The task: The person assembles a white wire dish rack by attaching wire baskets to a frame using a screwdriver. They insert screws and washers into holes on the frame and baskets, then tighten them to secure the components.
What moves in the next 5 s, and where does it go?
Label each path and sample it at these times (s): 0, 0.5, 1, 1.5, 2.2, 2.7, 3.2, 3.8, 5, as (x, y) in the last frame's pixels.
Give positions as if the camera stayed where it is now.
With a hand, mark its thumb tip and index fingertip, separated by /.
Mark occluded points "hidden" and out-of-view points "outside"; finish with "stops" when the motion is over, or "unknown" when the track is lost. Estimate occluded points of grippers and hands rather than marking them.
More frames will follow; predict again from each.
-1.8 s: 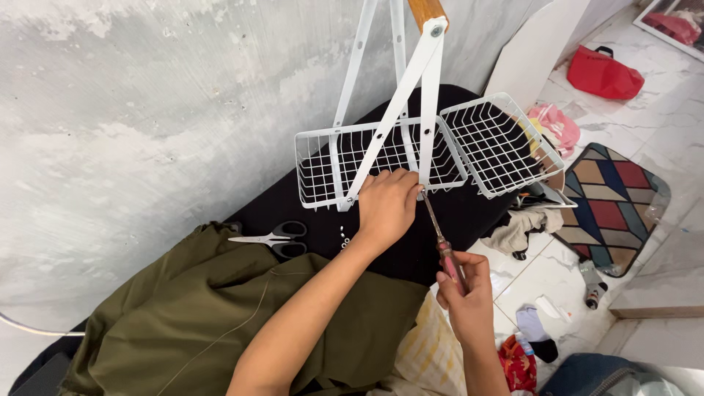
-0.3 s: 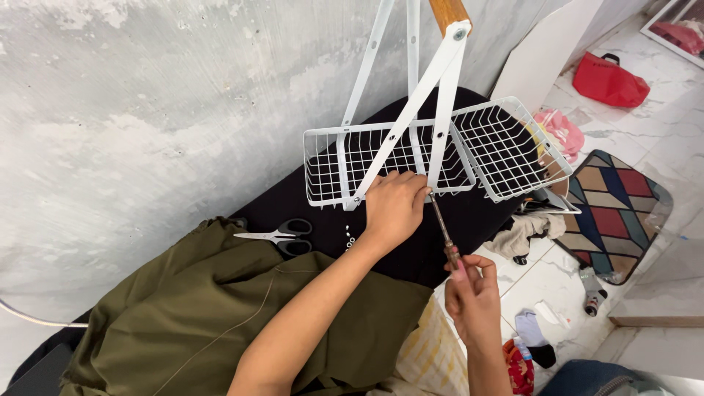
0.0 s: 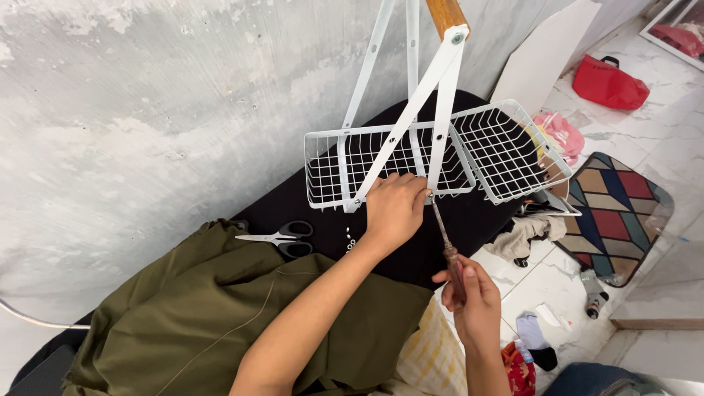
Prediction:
right hand: (468, 266)/(452, 255) (475, 270)/(470, 257) (471, 269)/(466, 256) (468, 270)/(465, 256) (451, 273)/(472, 251) (462, 266)/(471, 250) (472, 268)/(470, 251) (471, 270)/(466, 252) (468, 271)/(463, 262)

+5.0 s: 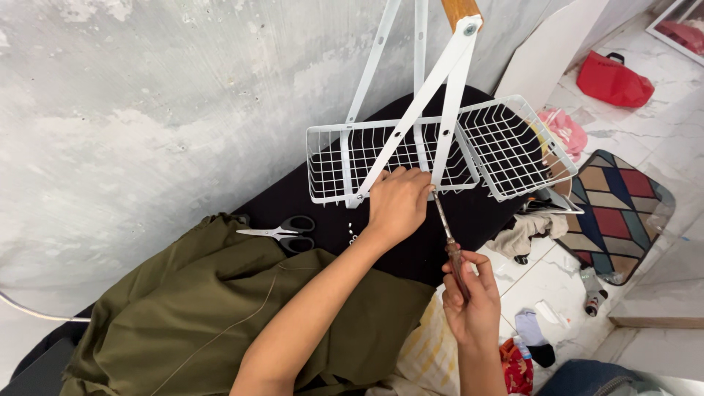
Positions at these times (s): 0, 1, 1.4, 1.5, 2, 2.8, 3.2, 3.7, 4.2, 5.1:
red-handled screwdriver: (452, 247) (423, 243) stops
white wire basket rack with wooden handle: (392, 157) (391, 159) (385, 160) (386, 161) (393, 161) (407, 177) (403, 164) (391, 157) (394, 159) (386, 156)
left hand: (430, 187)/(427, 188) (365, 180)/(353, 176) (335, 155)/(326, 141) (333, 149)/(322, 136) (312, 123)/(301, 110) (352, 138)/(351, 137) (379, 137)/(378, 148) (396, 146)/(398, 154) (337, 214)/(343, 200) (353, 203)/(338, 202)
right hand: (469, 265)/(463, 256) (434, 243)/(439, 227) (405, 160)/(389, 145) (398, 145)/(383, 144) (451, 134)/(447, 146) (526, 72)/(482, 99) (465, 25)/(443, 42) (430, 185)/(443, 161) (434, 185)/(436, 179) (433, 181)/(435, 177)

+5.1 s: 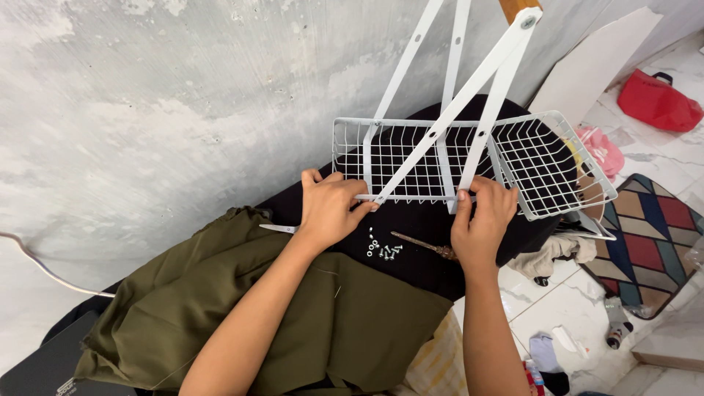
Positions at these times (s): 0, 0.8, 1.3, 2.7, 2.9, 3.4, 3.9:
right hand: (462, 191)/(464, 187) (461, 191)/(464, 186) (456, 192)/(465, 177) (387, 203)/(390, 198) (387, 202)/(390, 198) (387, 195)/(402, 185) (386, 196)/(396, 191)

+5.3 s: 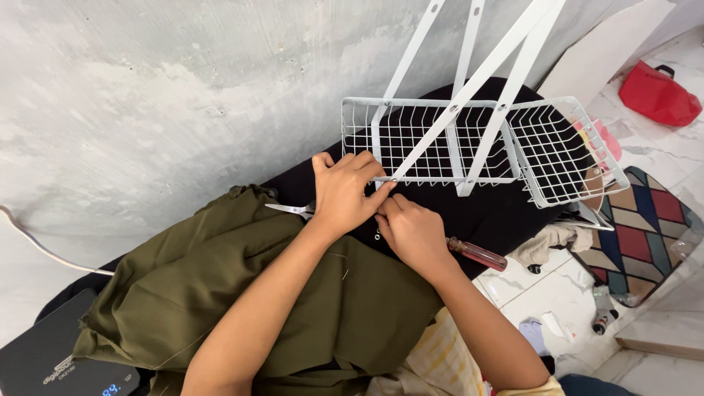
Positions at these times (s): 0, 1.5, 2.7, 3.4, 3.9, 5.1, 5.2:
left hand: (392, 182)/(379, 182) (388, 185)/(379, 181) (391, 188)/(380, 183) (390, 187)/(381, 183) (391, 187)/(380, 184) (408, 186)/(406, 179) (409, 188)/(407, 182)
right hand: (378, 217)/(383, 213) (396, 177)/(394, 175) (390, 175)/(393, 177) (388, 165)/(403, 178) (389, 166)/(401, 179) (454, 276)/(459, 243) (458, 270)/(462, 254)

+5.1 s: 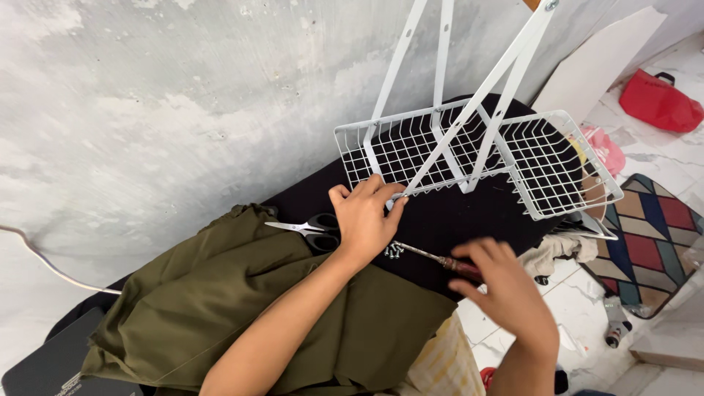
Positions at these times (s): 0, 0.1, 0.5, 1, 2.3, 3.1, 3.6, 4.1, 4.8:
red-handled screwdriver: (448, 263) (450, 263) (467, 254) (452, 249) stops
right hand: (452, 284)/(456, 252) (457, 278)/(459, 262) (474, 268)/(477, 249) (456, 266)/(462, 244) (457, 274)/(465, 261) (453, 276)/(479, 260) (456, 274)/(478, 259) (457, 268)/(473, 252) (454, 273)/(471, 260)

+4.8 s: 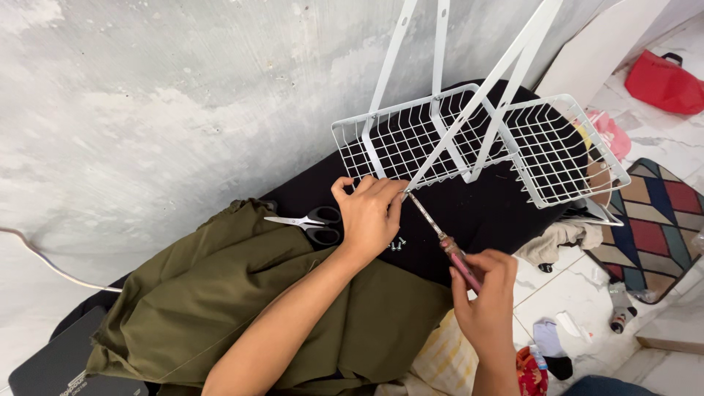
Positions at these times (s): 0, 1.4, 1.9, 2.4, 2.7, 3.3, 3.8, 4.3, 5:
right hand: (454, 268)/(471, 255) (474, 256)/(457, 245) (444, 266)/(456, 255) (471, 252)/(455, 242) (440, 272)/(450, 251) (465, 254)/(456, 242) (444, 271)/(449, 247) (462, 254)/(453, 241) (437, 267)/(444, 245)

